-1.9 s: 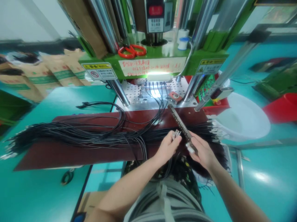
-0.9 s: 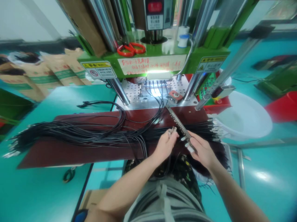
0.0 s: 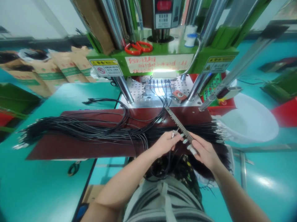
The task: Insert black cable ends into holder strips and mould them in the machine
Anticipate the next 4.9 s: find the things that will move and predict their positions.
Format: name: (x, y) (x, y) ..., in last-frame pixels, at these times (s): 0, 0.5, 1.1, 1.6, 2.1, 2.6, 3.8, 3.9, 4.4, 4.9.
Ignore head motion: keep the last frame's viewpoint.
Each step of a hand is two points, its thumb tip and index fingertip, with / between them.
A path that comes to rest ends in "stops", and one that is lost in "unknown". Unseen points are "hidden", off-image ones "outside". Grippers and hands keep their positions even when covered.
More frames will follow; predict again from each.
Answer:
metal holder strip: (182, 128) (181, 129) (179, 129) (178, 130) (184, 128) (181, 130) (180, 128) (180, 129) (179, 128) (185, 122)
small bunch of black cables with metal plugs: (169, 161) (168, 158) (165, 159) (166, 159) (170, 155) (168, 158) (168, 154) (168, 154) (168, 154) (178, 143)
left hand: (182, 134)/(180, 141) (172, 126)/(168, 130) (178, 132)/(171, 136) (175, 129)/(172, 134) (162, 119)/(170, 124) (173, 125)/(168, 130) (169, 121)/(166, 131) (168, 120)/(167, 132) (170, 118)/(167, 129) (165, 113)/(166, 115)
right hand: (191, 139)/(186, 133) (191, 139)/(186, 133) (190, 141)/(184, 135) (188, 142)/(184, 135) (192, 138)/(189, 132) (191, 140)/(186, 134) (191, 140)/(186, 135) (191, 140)/(186, 135) (191, 142)/(186, 134) (196, 123)/(190, 121)

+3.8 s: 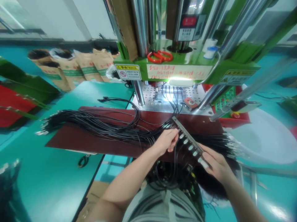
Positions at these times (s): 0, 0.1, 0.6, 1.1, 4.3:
metal holder strip: (189, 137) (189, 137) (189, 137) (196, 131) hidden
small bunch of black cables with metal plugs: (176, 162) (176, 162) (176, 162) (187, 151) hidden
small bunch of black cables with moulded plugs: (175, 109) (175, 109) (175, 109) (175, 109) (185, 118)
left hand: (180, 128)/(176, 138) (179, 127)/(176, 139) (181, 126)/(177, 136) (176, 120)/(177, 121) (191, 105)/(196, 108)
right hand: (201, 150)/(195, 144) (201, 151)/(194, 144) (201, 152)/(195, 143) (206, 134)/(200, 131) (195, 86)/(192, 89)

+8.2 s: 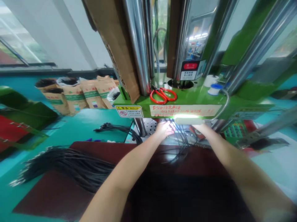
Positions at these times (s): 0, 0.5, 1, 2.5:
left hand: (170, 121)/(172, 123) (166, 126)/(167, 123) unknown

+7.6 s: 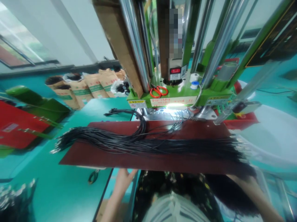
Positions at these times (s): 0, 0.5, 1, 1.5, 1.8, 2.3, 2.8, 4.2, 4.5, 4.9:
metal holder strip: hidden hidden hidden hidden hidden hidden hidden (195, 128) (200, 137) (203, 139)
small bunch of black cables with metal plugs: hidden hidden hidden (197, 132) (212, 159) (203, 166) (199, 167) (182, 170) (189, 172) (195, 174)
left hand: (136, 165)/(132, 161) (171, 166)/(172, 150) (174, 146)/(176, 147) (177, 139)/(176, 139) (176, 169)/(178, 172) (209, 167)/(204, 176) (203, 156)/(207, 165) (189, 144)/(186, 151) (202, 155)/(198, 158) (210, 157)/(206, 160)

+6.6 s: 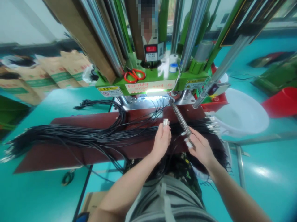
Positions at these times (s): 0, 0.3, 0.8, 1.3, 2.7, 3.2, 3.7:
metal holder strip: (181, 121) (179, 122) (177, 124) (177, 125) (176, 126) (173, 129) (175, 128)
small bunch of black cables with metal plugs: (169, 155) (169, 156) (168, 157) (169, 157) (168, 156) (162, 157) (160, 156)
right hand: (189, 133)/(186, 128) (188, 134)/(185, 128) (186, 136)/(182, 130) (187, 136)/(182, 131) (186, 136)/(182, 131) (183, 141)/(178, 132) (186, 137)/(181, 132)

